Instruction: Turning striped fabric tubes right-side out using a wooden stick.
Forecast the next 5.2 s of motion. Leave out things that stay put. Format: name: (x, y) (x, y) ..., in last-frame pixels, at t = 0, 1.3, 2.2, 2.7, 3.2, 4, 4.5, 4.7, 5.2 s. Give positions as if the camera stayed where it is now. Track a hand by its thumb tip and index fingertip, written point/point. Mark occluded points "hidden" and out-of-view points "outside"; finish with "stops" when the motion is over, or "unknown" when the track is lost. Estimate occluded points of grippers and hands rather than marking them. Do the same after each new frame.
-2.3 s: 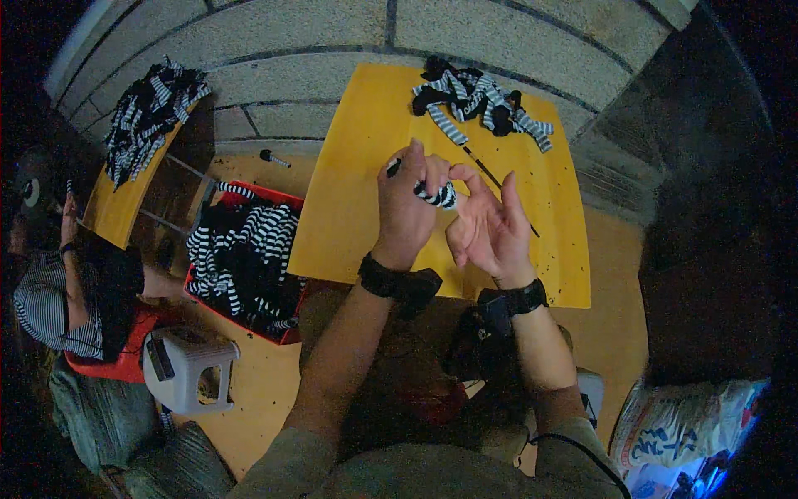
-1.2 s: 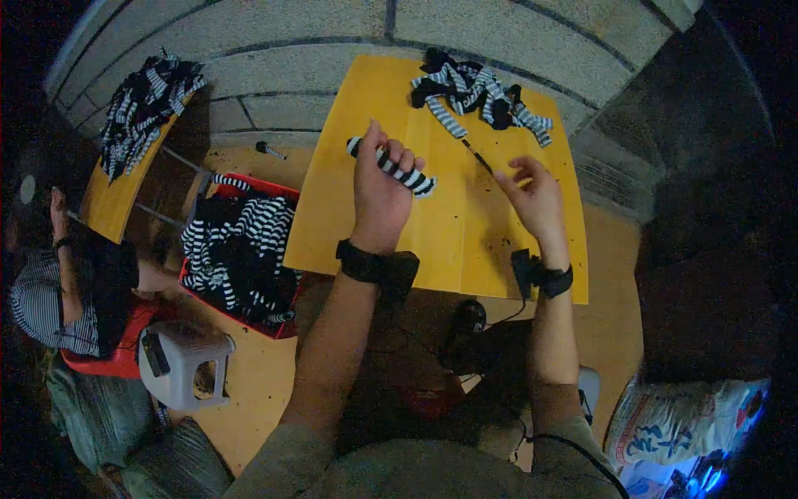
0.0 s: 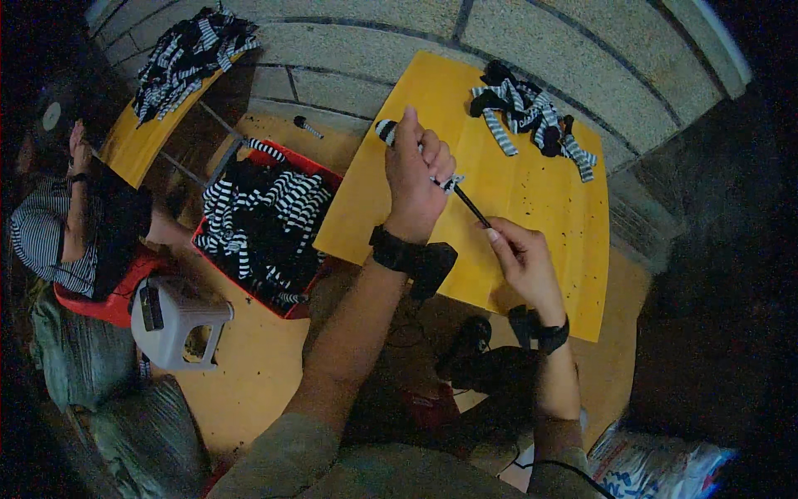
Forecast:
black-and-white striped fabric tube: (418, 155) (426, 161) (439, 173) (454, 177) (460, 171) (448, 166) (463, 177) (453, 168) (442, 157)
thin dark wooden stick: (471, 206) (486, 208) (478, 220) (505, 226) (504, 225) (501, 219) (485, 228) (498, 224) (517, 210)
left hand: (409, 112)/(418, 139) (413, 120)/(419, 125) (420, 118)/(429, 147) (403, 108)/(421, 137) (429, 113)/(450, 140) (424, 119)/(439, 126) (453, 133)/(463, 167) (437, 122)/(454, 142) (411, 115)/(446, 115)
right hand: (495, 234)/(489, 225) (500, 228)/(496, 224) (480, 235)/(475, 231) (503, 232)/(497, 228) (502, 226)/(491, 238) (512, 229)/(501, 241) (485, 226)/(477, 230) (501, 228)/(494, 232) (547, 237)/(543, 241)

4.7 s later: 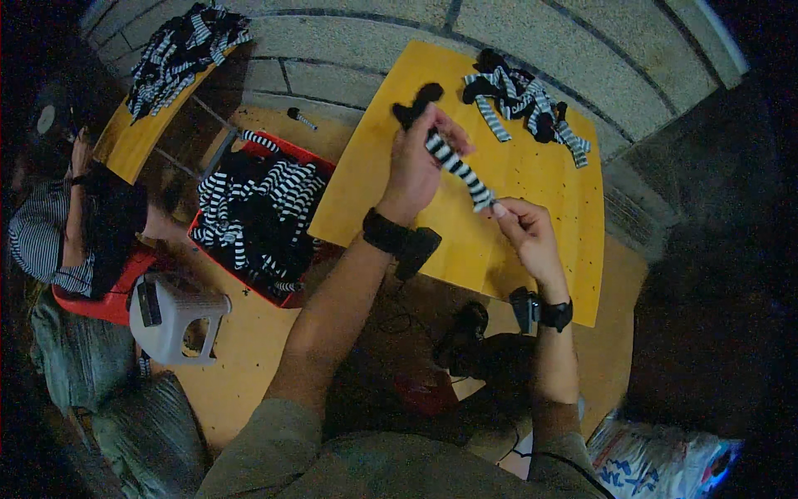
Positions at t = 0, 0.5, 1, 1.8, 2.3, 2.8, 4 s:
black-and-white striped fabric tube: (445, 152) (435, 142) (479, 159) (492, 165) (451, 161) (389, 141) (446, 161)
thin dark wooden stick: (491, 206) (509, 193) (513, 185) (518, 172) (513, 184) (495, 210) (519, 216)
left hand: (429, 106)/(446, 126) (403, 101)/(438, 100) (450, 123)/(478, 112) (473, 147)/(465, 119) (409, 115)/(432, 108) (327, 112)/(353, 95) (414, 106)/(439, 138)
right hand: (495, 210)/(488, 216) (541, 221)/(537, 225) (505, 197)/(502, 180) (540, 189)/(533, 184) (533, 215)/(541, 213) (543, 238)/(543, 234) (507, 212)/(502, 194)

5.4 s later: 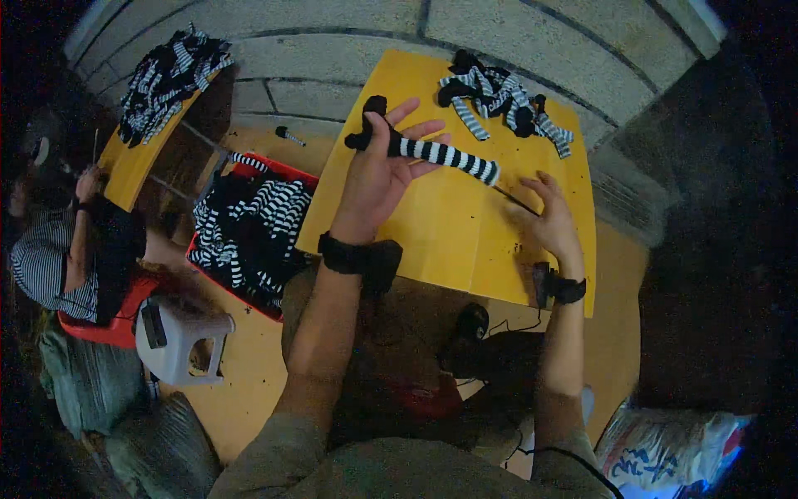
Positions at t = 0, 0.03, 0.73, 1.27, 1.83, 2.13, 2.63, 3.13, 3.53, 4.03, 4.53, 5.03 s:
black-and-white striped fabric tube: (423, 151) (432, 153) (443, 165) (229, 237) hidden hidden hidden hidden hidden hidden hidden hidden
thin dark wooden stick: (515, 200) (517, 198) (506, 186) (464, 174) (486, 177) (498, 183) (506, 182) (453, 157) stops
black-and-white striped fabric tube: (465, 115) (465, 115) (465, 115) (465, 115) (465, 115) (453, 101) (498, 134) (493, 171) (467, 188) (475, 151) (510, 196) (513, 185)
black-and-white striped fabric tube: hidden hidden hidden hidden hidden hidden (502, 146) (506, 162) (525, 167) (521, 190) (529, 166) (529, 166)
left hand: (368, 113)/(419, 106) (374, 114)/(425, 106) (395, 159)/(403, 151) (206, 247)/(211, 245) (433, 116)/(436, 121) (474, 134)/(462, 128) (469, 116)/(475, 118) (484, 176)/(486, 169) (460, 198)/(447, 192) (465, 192)/(455, 187) (502, 183)/(499, 181) (501, 186)/(504, 188)
right hand: (520, 203)/(526, 186) (516, 199)/(520, 180) (518, 172)/(507, 171) (468, 188)/(460, 201) (533, 194)/(540, 198) (531, 199)/(535, 205) (524, 190)/(522, 193) (501, 176)/(499, 171) (547, 168)/(544, 165) (533, 175)/(533, 168) (508, 198)/(506, 181) (513, 198)/(510, 172)

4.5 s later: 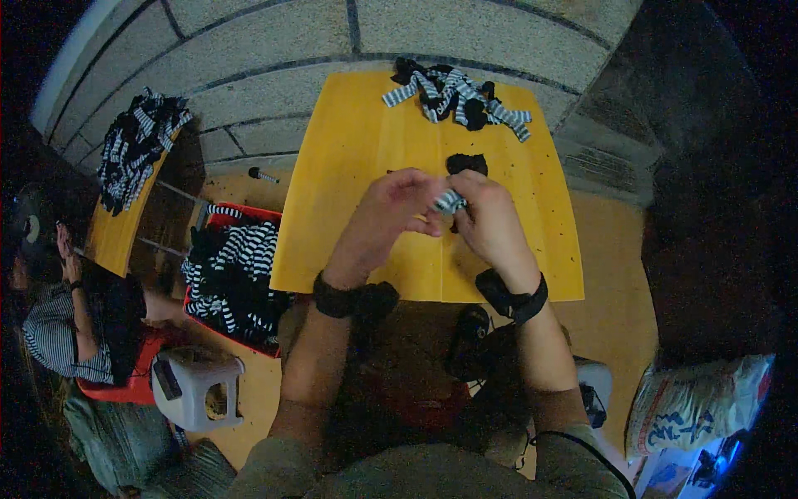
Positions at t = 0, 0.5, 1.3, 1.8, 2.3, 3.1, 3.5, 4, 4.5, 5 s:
black-and-white striped fabric tube: (449, 201) (451, 188) (432, 180) (436, 188) (433, 181) (440, 185) (443, 189) (438, 184) stops
left hand: (437, 190)/(436, 187) (436, 193)/(443, 193) (422, 186)/(427, 185) (431, 186)/(433, 183) (419, 180)/(431, 177) (424, 182)/(429, 182) (441, 194)/(440, 192) (436, 184)/(431, 184) (421, 176)/(429, 185) (420, 172)/(421, 180)
right hand: (453, 202)/(447, 186) (461, 200)/(451, 174) (449, 202)/(446, 159) (441, 193)/(441, 187) (453, 185)/(453, 183) (449, 193)/(448, 182) (453, 202)/(448, 175) (453, 185)/(448, 174) (449, 189)/(439, 182) (448, 185)/(441, 184)

